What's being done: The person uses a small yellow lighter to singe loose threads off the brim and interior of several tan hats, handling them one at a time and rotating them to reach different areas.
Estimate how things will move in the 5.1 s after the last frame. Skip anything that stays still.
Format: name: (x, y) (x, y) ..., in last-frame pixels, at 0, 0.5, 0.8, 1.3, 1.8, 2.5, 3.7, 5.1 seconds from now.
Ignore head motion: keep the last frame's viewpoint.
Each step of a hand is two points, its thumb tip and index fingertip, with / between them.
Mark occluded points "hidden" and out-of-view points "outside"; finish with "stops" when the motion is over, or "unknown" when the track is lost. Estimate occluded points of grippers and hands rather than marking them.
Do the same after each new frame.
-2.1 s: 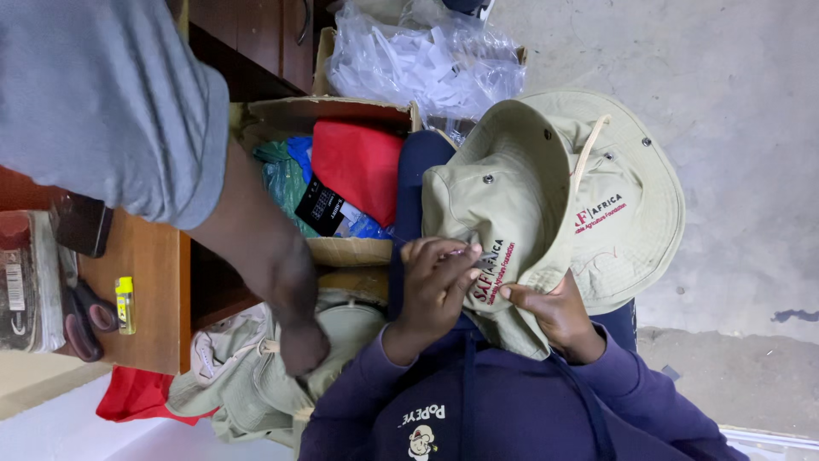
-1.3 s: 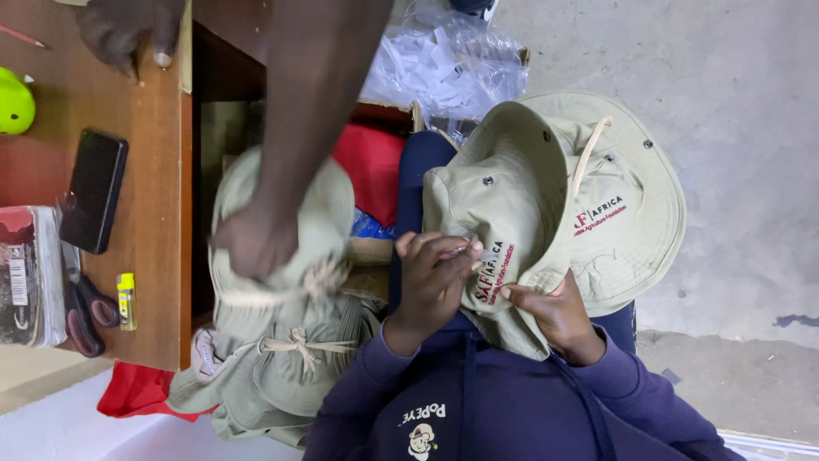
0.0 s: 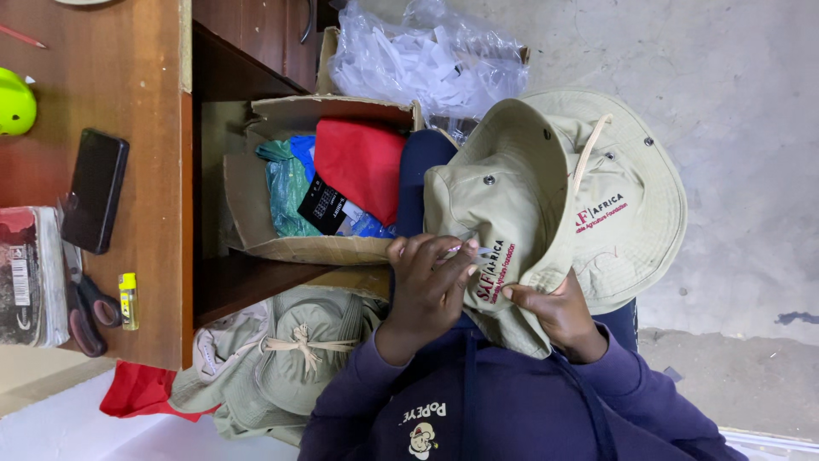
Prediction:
pink thread snips: (466, 254) (466, 256) (467, 256) (466, 255) (470, 257) (468, 256) (462, 253) (481, 269)
right hand: (499, 298)/(507, 264) (498, 298)/(506, 258) (494, 299)/(503, 260) (498, 299)/(508, 261) (494, 300)/(503, 258) (501, 306)/(512, 263) (497, 300)/(501, 263) (525, 279)/(524, 259)

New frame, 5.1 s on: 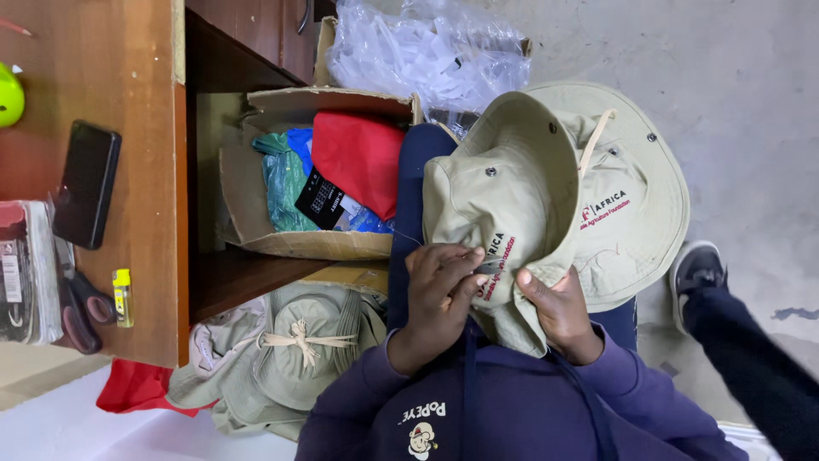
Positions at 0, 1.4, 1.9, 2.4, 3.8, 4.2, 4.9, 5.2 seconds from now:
tan bucket hat with embroidered logo: (502, 214) (505, 213) (504, 212) (504, 213) (506, 202) (494, 209) (508, 201) (552, 175)
pink thread snips: (481, 266) (476, 275) (476, 277) (480, 280) (468, 397) (478, 369) (366, 277) (320, 239)
left hand: (484, 273)/(485, 252) (479, 291)/(481, 269) (483, 294)/(487, 271) (484, 294)/(488, 274) (496, 405)/(548, 384) (495, 345)/(524, 330) (476, 316)/(492, 291) (347, 249)/(316, 225)
right hand: (525, 275)/(524, 255) (527, 255)/(521, 260) (523, 257)/(517, 259) (518, 258)/(514, 259) (549, 248)/(514, 244) (532, 257)/(511, 254) (553, 251)/(535, 245) (539, 264)/(545, 275)

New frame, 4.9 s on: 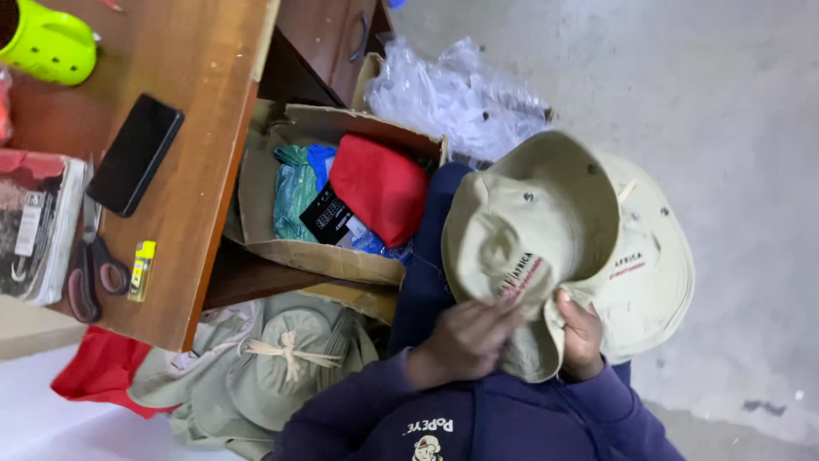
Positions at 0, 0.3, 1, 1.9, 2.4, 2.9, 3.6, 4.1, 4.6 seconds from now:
tan bucket hat with embroidered logo: (529, 241) (576, 222) (549, 222) (586, 225) (556, 229) stops
small yellow lighter: (142, 270) (142, 270) (143, 254) (511, 281) (496, 286) stops
pink thread snips: (396, 290) (354, 248) (158, 199) stops
left hand: (496, 343)/(514, 321) (380, 262)/(350, 235) (147, 256)/(143, 256) (516, 289)/(522, 282) (495, 262)/(502, 305) (489, 262)/(497, 301) stops
right hand: (567, 292)/(550, 285) (554, 303)/(559, 314) (554, 287)/(577, 315) (611, 298)/(593, 270) (566, 306)/(557, 279) (560, 310)/(560, 275) (560, 313)/(568, 276) (551, 313)/(559, 274) (550, 308)/(544, 317)

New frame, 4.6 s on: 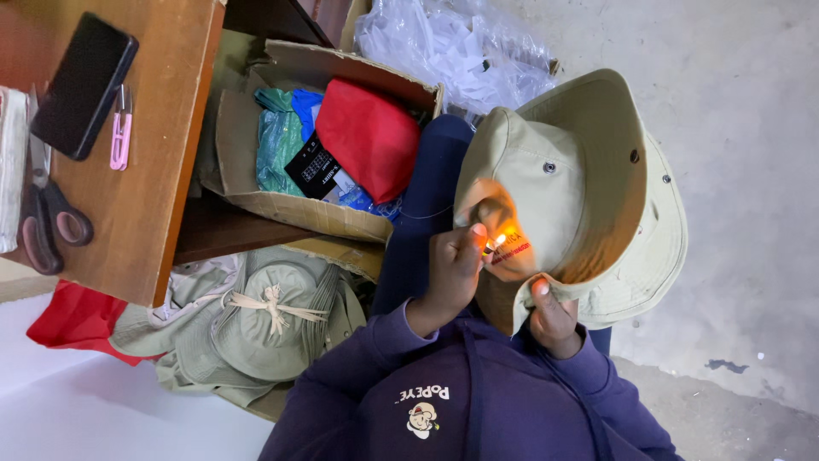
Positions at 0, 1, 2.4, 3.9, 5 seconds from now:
tan bucket hat with embroidered logo: (550, 197) (554, 196) (557, 195) (515, 200) (435, 236)
small yellow lighter: (488, 248) hidden (489, 247) (449, 235) (146, 202)
left hand: (482, 223)/(488, 264) (489, 228)/(482, 264) (486, 227)/(472, 259) (469, 219)/(476, 211) (437, 266)/(445, 260)
right hand: (540, 279)/(532, 287) (539, 279)/(555, 234) (561, 274)/(553, 252) (529, 259)/(489, 260) (448, 330)/(444, 296)

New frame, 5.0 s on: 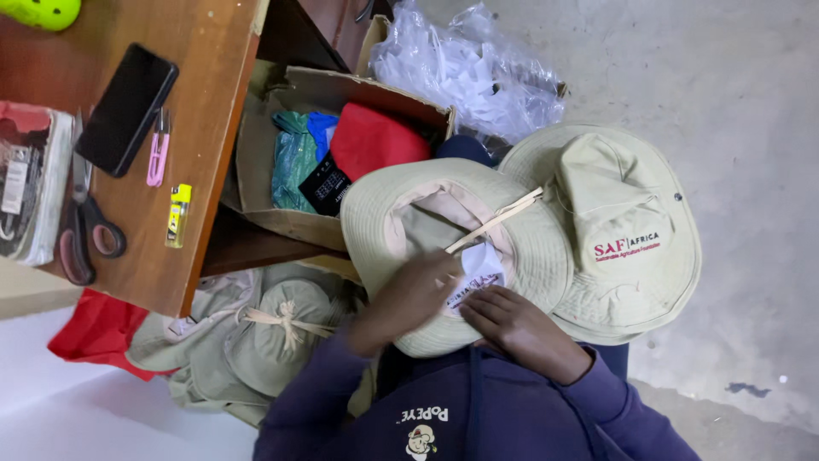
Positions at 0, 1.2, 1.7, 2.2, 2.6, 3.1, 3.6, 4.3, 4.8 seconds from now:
tan bucket hat with embroidered logo: (454, 252) (468, 221) (462, 221) (449, 228) (445, 231) (455, 232) (446, 247) (495, 219) (451, 225)
white embroidery backing paper: (477, 271) (520, 247) (503, 228) (500, 233) (545, 413) (457, 252) (468, 290) (486, 351) hidden
left hand: (456, 282)/(464, 276) (507, 241)/(499, 234) (494, 219)/(487, 181) (499, 230)/(502, 224) (539, 403)/(542, 400) (490, 265)/(461, 250) (480, 267)/(465, 253) (480, 348)/(467, 355) (473, 262)/(488, 241)
right hand: (467, 346)/(462, 311) (525, 232)/(523, 241) (502, 243)/(511, 239) (491, 233)/(495, 226) (496, 226)/(498, 227) (491, 234)/(488, 231) (471, 247)/(472, 246) (554, 213)/(548, 216) (494, 234)/(486, 231)

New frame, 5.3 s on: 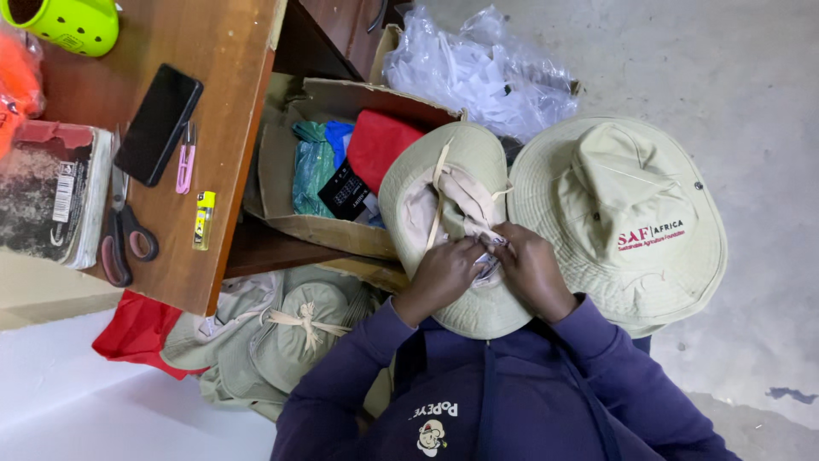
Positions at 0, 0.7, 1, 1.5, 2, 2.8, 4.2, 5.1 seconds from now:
tan bucket hat with embroidered logo: (453, 228) (485, 198) (478, 204) (472, 219) (552, 192) (491, 211) (515, 264) (517, 261)
white embroidery backing paper: hidden (406, 294) (383, 290) (347, 283) (313, 276) hidden hidden hidden
left hand: (484, 266)/(485, 253) (404, 298)/(424, 274) (479, 259)/(478, 225) (468, 267)/(466, 271) (278, 263)/(273, 264) (467, 262)/(461, 264) (453, 256)/(449, 262) (470, 265)/(461, 274)
right hand: (490, 247)/(493, 230) (502, 228)/(512, 223) (503, 243)/(515, 235) (507, 243)/(516, 238) (560, 261)/(575, 249) (506, 247)/(516, 249) (457, 261)/(458, 254) (459, 238)/(458, 238)

